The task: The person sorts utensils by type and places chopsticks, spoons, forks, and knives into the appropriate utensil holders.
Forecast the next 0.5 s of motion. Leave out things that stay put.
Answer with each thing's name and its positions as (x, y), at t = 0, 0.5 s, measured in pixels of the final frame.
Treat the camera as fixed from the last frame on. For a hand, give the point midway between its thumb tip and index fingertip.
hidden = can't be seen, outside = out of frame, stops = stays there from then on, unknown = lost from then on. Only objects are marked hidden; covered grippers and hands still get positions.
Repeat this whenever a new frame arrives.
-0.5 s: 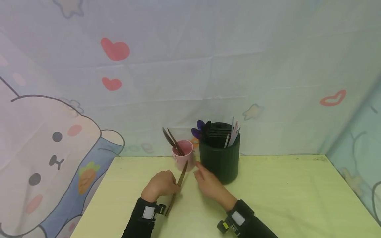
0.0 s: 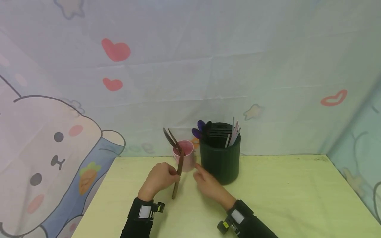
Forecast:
brown wooden knife: (178, 174) (178, 158)
left hand: (185, 174) (186, 159)

